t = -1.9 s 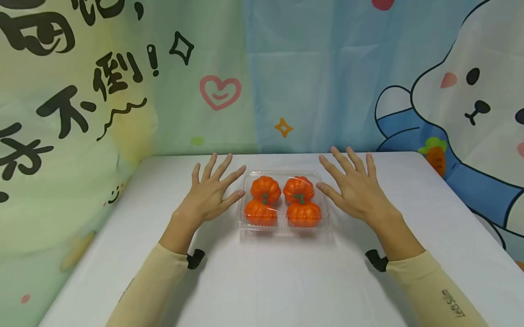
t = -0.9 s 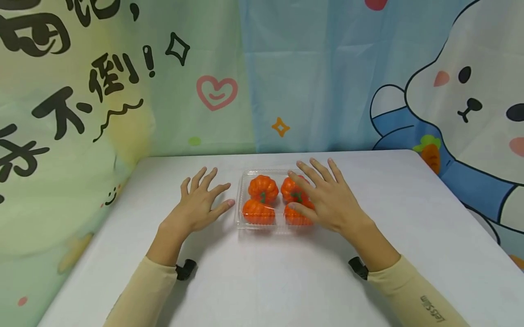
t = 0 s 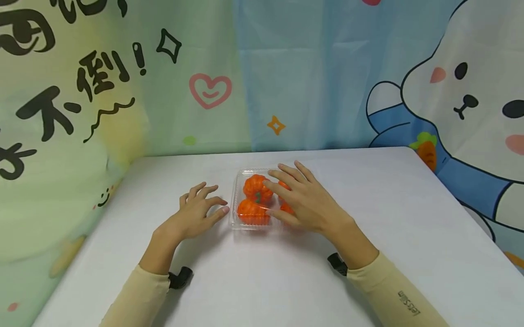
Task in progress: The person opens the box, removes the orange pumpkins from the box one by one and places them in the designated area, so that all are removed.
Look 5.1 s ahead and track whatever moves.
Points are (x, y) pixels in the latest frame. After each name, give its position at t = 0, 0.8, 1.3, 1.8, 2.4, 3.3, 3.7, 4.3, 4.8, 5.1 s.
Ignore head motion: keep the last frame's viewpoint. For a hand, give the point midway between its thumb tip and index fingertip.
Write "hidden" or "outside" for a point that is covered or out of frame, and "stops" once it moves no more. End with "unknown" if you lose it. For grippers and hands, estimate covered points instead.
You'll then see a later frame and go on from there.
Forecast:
left hand: (236, 206) (234, 213) (235, 217) (236, 218) (237, 221) (239, 220) (240, 220) (241, 218) stops
right hand: (273, 196) (261, 211) (254, 220) (253, 225) (254, 223) (250, 223) (251, 220) (252, 218) stops

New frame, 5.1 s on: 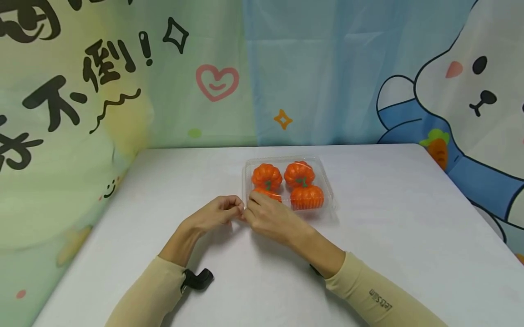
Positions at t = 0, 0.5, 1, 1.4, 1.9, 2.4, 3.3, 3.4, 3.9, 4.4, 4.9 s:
clear plastic clamshell box: (287, 188) (287, 187) (285, 182) (282, 185) (280, 185) (280, 185) (273, 182) stops
left hand: (248, 211) (249, 211) (247, 215) (244, 213) (242, 210) (242, 211) (236, 208) (236, 207) (239, 206) stops
right hand: (257, 210) (258, 209) (256, 204) (260, 203) (280, 201) (296, 201) (314, 198) (314, 198) (314, 198) (316, 193) (316, 192)

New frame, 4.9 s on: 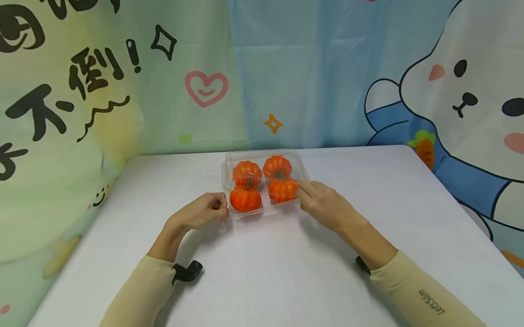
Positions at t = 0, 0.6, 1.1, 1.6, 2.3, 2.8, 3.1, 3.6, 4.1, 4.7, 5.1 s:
clear plastic clamshell box: (265, 183) (266, 182) (265, 186) (265, 187) (265, 188) (265, 189) (266, 190) (266, 193) (267, 196) stops
left hand: (232, 212) (230, 211) (226, 215) (226, 220) (225, 223) (226, 227) (226, 228) (226, 231) stops
right hand: (306, 195) (323, 174) (322, 156) (313, 149) (308, 149) (308, 153) (307, 156) (307, 162) (306, 166) (306, 166) (299, 170)

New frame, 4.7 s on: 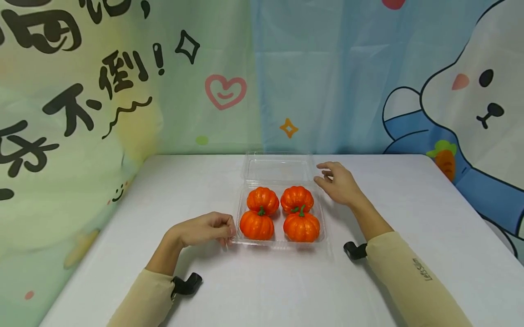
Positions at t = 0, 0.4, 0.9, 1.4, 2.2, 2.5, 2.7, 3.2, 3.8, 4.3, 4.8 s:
small orange pumpkin: (296, 200) (296, 200) (296, 200) (296, 200) (303, 201) (302, 199) (302, 196) (304, 192) (309, 180) (322, 177) (339, 171)
right hand: (321, 172) (314, 175) (307, 187) (303, 196) (304, 201) (303, 202) (303, 201) (305, 195) (315, 185) (330, 181) (346, 174)

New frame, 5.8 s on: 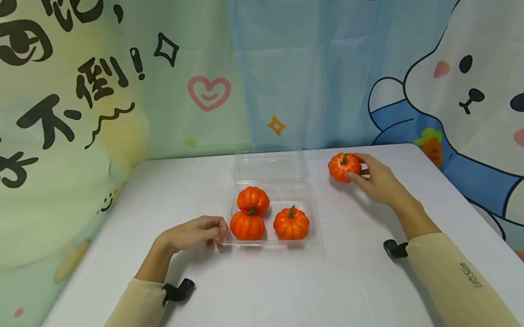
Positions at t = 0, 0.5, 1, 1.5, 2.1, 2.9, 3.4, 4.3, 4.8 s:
right hand: (354, 165) (357, 166) (361, 167) (363, 166) (362, 159) (342, 165) (327, 175) (307, 194) (300, 206)

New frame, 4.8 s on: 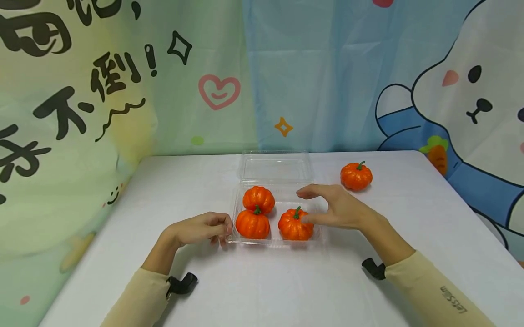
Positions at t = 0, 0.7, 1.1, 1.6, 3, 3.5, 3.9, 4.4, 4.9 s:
small orange pumpkin: (296, 224) (296, 224) (296, 225) (296, 223) (318, 189) (339, 187) (361, 180) (385, 173) (397, 172)
right hand: (306, 207) (301, 218) (301, 220) (300, 219) (325, 193) (344, 189) (365, 180) (388, 173) (401, 168)

